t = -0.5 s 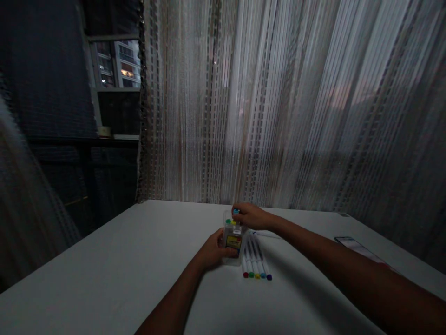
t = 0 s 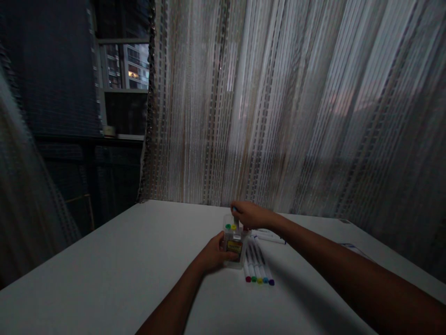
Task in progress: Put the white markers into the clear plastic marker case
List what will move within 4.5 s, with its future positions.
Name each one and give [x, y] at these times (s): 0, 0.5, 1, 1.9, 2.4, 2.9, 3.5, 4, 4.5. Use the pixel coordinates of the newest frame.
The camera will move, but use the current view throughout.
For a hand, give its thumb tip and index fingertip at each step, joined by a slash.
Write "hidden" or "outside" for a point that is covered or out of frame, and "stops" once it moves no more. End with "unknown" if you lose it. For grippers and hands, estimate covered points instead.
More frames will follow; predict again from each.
white marker with light blue cap: [234, 224] [232, 222] [231, 225] [229, 243] stops
white marker with orange cap: [242, 244] [242, 244] hidden hidden [240, 227] [230, 232] [228, 239] stops
white marker with green cap: [227, 245] [227, 245] [227, 245] [227, 245] [227, 245] [232, 243] [239, 241] hidden hidden
right hand: [233, 212]/[234, 216] [229, 211]/[230, 213] [228, 211]/[229, 215] [244, 225]/[241, 229] [240, 214]/[238, 217] [229, 215]/[228, 219] [241, 216]/[241, 222] [241, 223]/[241, 228] [238, 230]/[236, 235]

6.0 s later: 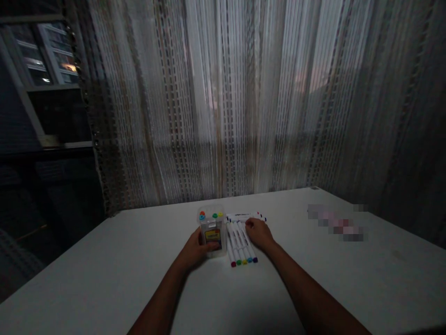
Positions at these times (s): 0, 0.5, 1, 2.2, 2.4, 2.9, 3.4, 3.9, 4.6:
white marker with dark blue cap: [247, 221] [247, 221] [247, 220] [256, 242] [256, 243] stops
right hand: [249, 224]/[245, 224] [245, 231]/[242, 227] [253, 224]/[247, 218] [249, 231]/[250, 228] [249, 232]/[250, 228] [252, 233]/[251, 229] [251, 226]/[249, 213] [251, 226]/[250, 217] [251, 226]/[248, 227]

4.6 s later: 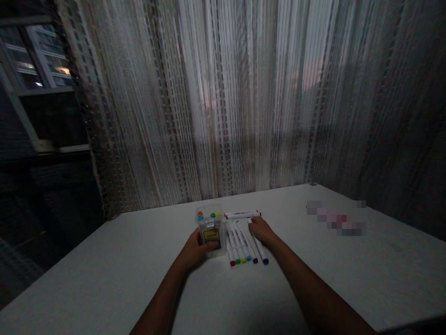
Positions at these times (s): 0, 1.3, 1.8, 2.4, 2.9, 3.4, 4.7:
white marker with dark blue cap: [258, 243] [251, 223] [208, 200] [207, 229] [208, 232] stops
right hand: [250, 224]/[248, 225] [255, 206]/[257, 200] [206, 188]/[201, 175] [199, 214]/[202, 218] [207, 214]/[203, 217] [235, 201]/[232, 203] [245, 228]/[241, 225]

